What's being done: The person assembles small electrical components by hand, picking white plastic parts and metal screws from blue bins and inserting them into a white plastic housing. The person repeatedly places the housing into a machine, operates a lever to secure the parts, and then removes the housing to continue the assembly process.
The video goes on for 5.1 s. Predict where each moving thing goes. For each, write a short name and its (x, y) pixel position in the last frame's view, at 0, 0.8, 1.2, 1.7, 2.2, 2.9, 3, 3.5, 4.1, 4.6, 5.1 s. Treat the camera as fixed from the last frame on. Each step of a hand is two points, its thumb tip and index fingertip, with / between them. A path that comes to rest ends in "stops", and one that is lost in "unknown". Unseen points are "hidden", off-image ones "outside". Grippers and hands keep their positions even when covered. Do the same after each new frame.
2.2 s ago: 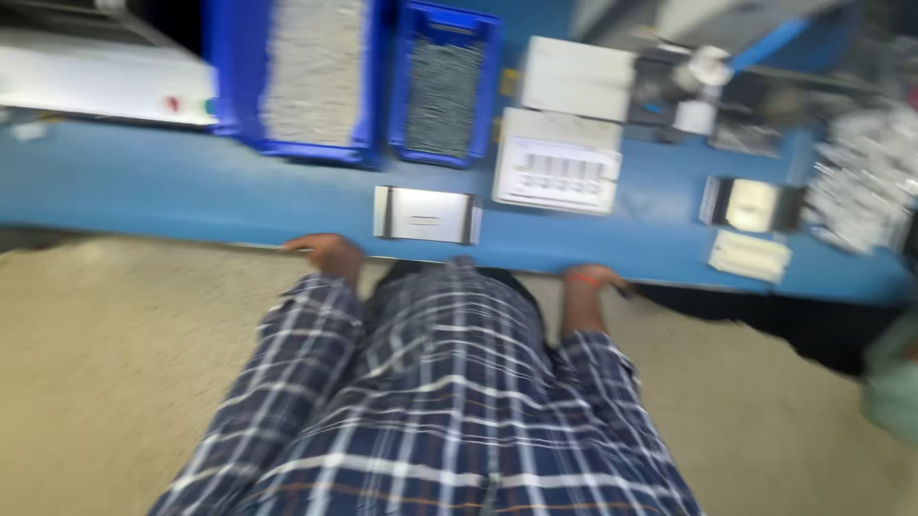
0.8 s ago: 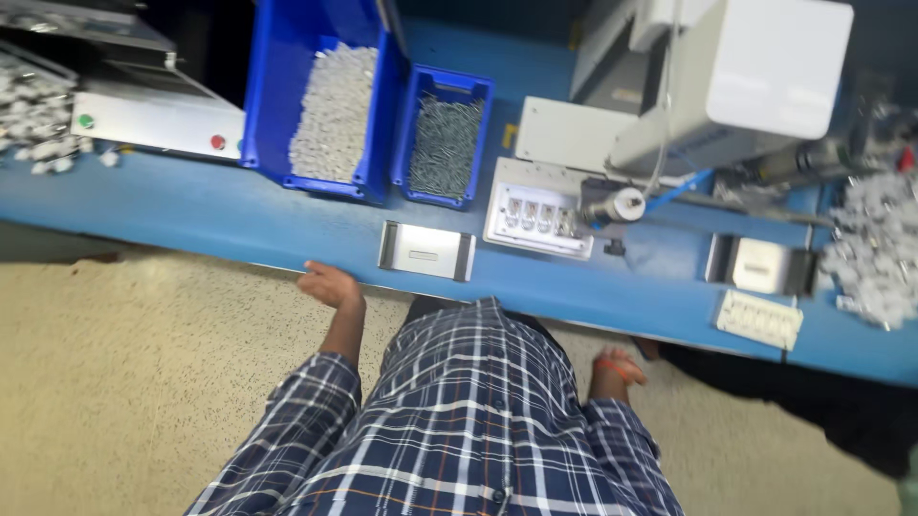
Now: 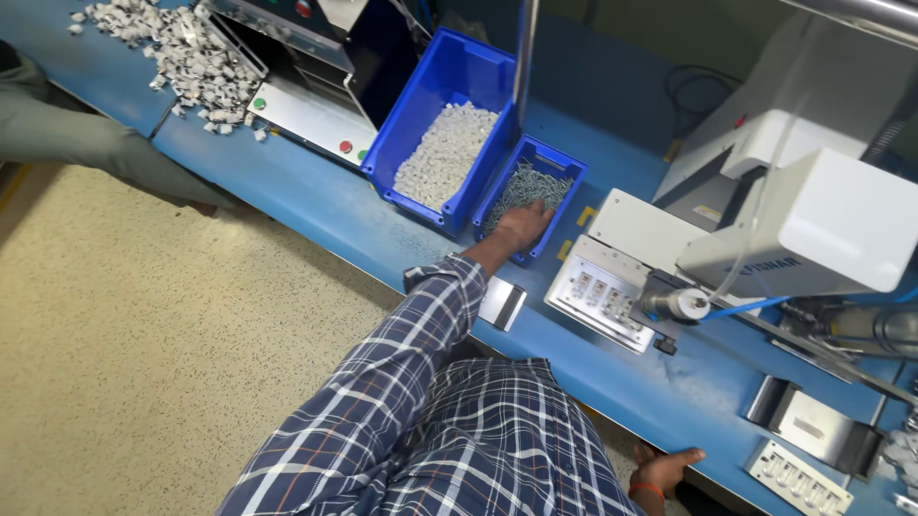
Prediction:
left hand: (534, 226)/(546, 212) (522, 229)/(544, 218) (526, 230)/(537, 211) (533, 211)/(526, 213) (520, 218)/(530, 203) (527, 209)/(528, 207) (526, 213)/(527, 208) (530, 213)/(537, 210) (530, 216)/(537, 217) (525, 211)/(533, 209) (527, 205)/(534, 213)
right hand: (709, 449)/(683, 454) (693, 447)/(657, 434) (682, 445)/(649, 436) (669, 441)/(642, 428) stops

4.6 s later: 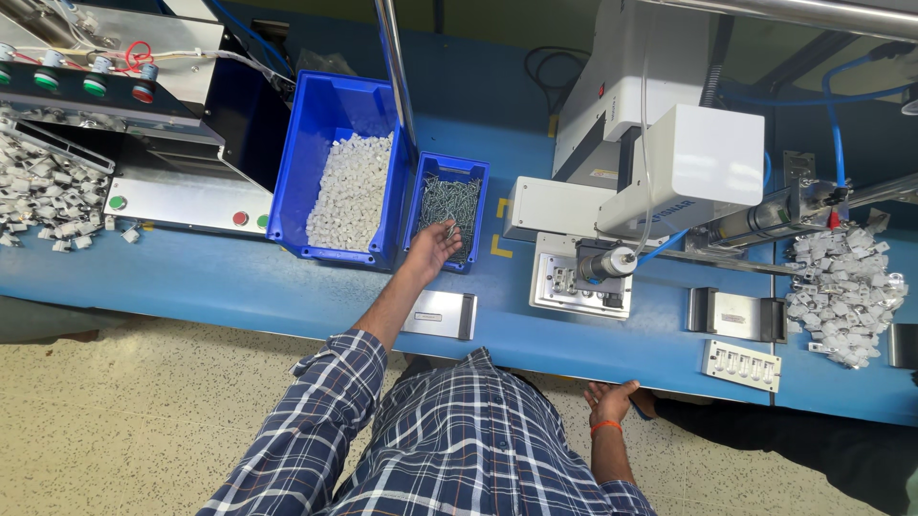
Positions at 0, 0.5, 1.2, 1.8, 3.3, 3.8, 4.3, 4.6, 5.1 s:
handful of small metal screws: (446, 231) (446, 235) (443, 238) (462, 299) (462, 319) (456, 322) (457, 326) (466, 327) (468, 324)
left hand: (445, 227)/(452, 222) (445, 221)/(454, 226) (444, 221)/(448, 230) (456, 281)/(471, 282) (456, 303)/(477, 299) (455, 304)/(467, 298) (453, 305)/(462, 295) (454, 300)/(473, 303) (455, 299)/(477, 301)
right hand: (637, 380)/(613, 379) (638, 380)/(616, 379) (639, 380)/(613, 380) (533, 359)/(535, 361) (478, 312)/(478, 300) (490, 314)/(486, 303) (483, 334)/(469, 319) (465, 331)/(458, 321) (476, 324)/(474, 305)

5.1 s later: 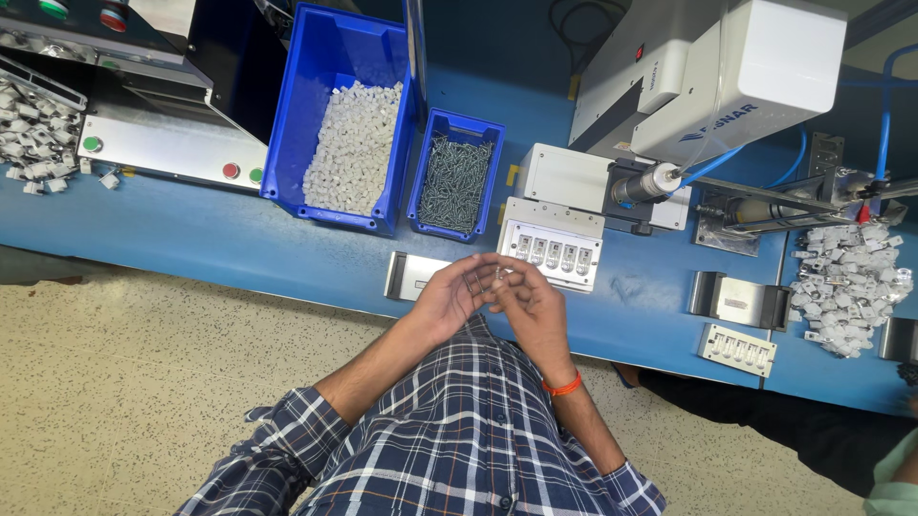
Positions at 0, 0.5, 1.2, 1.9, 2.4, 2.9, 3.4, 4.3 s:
left hand: (473, 257)/(496, 261) (484, 268)/(501, 266) (475, 261)/(490, 257) (482, 261)/(500, 259) (485, 267)/(494, 266) (498, 275)/(501, 274) (505, 278)/(511, 278) (497, 270)/(505, 267)
right hand: (498, 285)/(497, 264) (491, 289)/(500, 273) (481, 296)/(484, 282) (490, 283)/(498, 280) (504, 279)/(511, 275) (511, 288)/(515, 277) (535, 288)/(536, 278) (591, 261)/(595, 255)

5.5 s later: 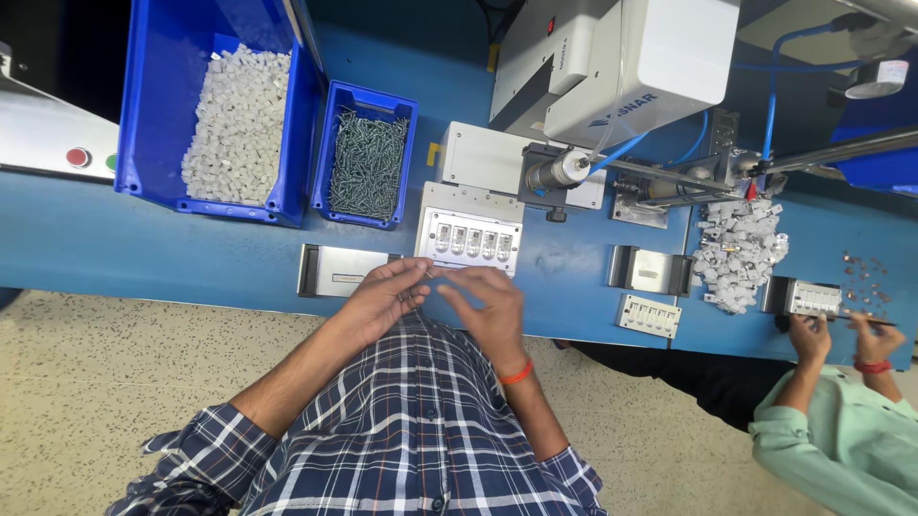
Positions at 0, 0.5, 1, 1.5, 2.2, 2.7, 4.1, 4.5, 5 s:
handful of small metal screws: (412, 285) (415, 289) (414, 288) (425, 291) (410, 282) (409, 281) (398, 270) (400, 270) (416, 263)
left hand: (419, 267)/(430, 265) (423, 266)/(439, 265) (421, 281)/(436, 262) (436, 299)/(443, 259) (415, 279)/(428, 264) (416, 286)/(429, 259) (413, 276)/(412, 261) (410, 277)/(410, 258) (417, 276)/(419, 249)
right hand: (449, 286)/(453, 271) (476, 264)/(480, 258) (496, 246)/(499, 237) (438, 296)/(432, 282) (488, 243)/(492, 235) (476, 246)/(477, 232) (465, 241)/(469, 233) (470, 243)/(475, 236) (444, 264)/(445, 249)

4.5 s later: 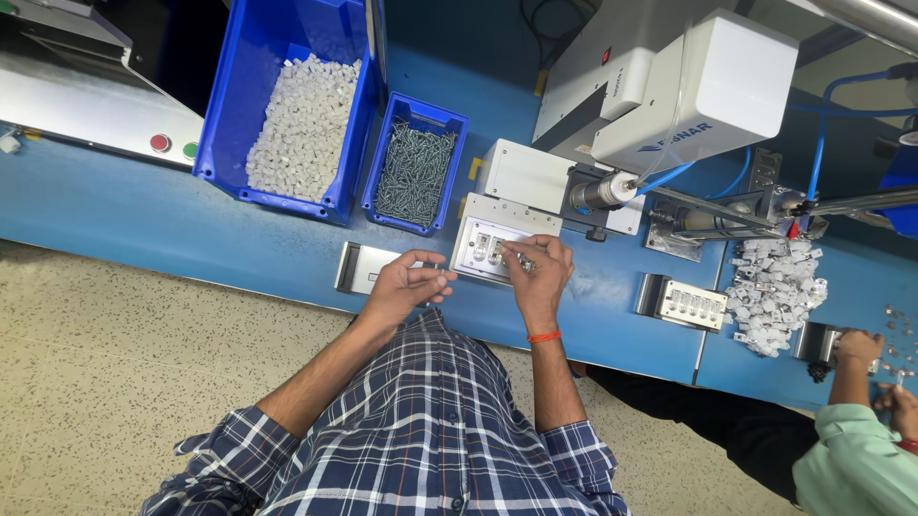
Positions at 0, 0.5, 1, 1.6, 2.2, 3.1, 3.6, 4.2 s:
metal jig plate with five white housings: (508, 252) (508, 252) (508, 252) (508, 252) (483, 245) (375, 271) stops
handful of small metal screws: (433, 272) (450, 267) (462, 268) hidden hidden hidden hidden hidden
left hand: (443, 279)/(443, 262) (450, 280)/(454, 254) (463, 278)/(464, 237) (391, 254)/(385, 226) (271, 171)/(270, 151) (320, 192)/(327, 176) (292, 144)/(296, 141) (266, 145)/(269, 141)
right hand: (502, 253)/(508, 247) (478, 270)/(481, 255) (476, 274)/(478, 264) (483, 243)/(488, 237) (469, 274)/(475, 223) (363, 293)/(363, 246) (354, 293)/(364, 266) (362, 297)/(365, 272)

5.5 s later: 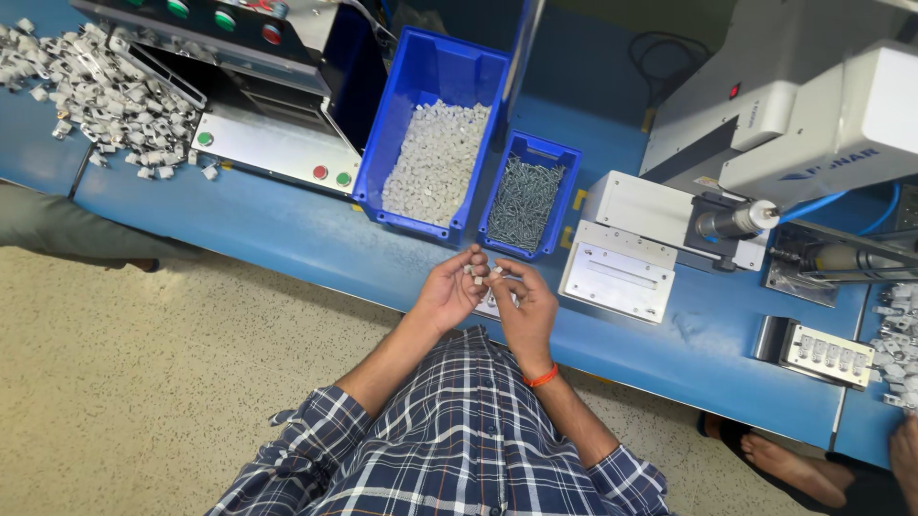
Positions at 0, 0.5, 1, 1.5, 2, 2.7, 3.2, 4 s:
handful of small white plastic parts: (475, 274) (465, 274) (464, 275) (437, 282) (438, 287) (453, 292) (464, 294) (442, 298)
left hand: (469, 253)/(475, 251) (466, 249)/(480, 256) (464, 266)/(475, 263) (440, 275)/(449, 270) (440, 283)/(447, 277) (454, 286)/(461, 283) (467, 297)/(472, 289) (445, 287)/(456, 283)
right hand: (493, 278)/(497, 262) (472, 267)/(475, 252) (480, 273)/(483, 261) (524, 301)/(527, 294) (524, 302)/(527, 297) (519, 299)/(523, 292) (476, 297)/(476, 286) (511, 300)/(514, 294)

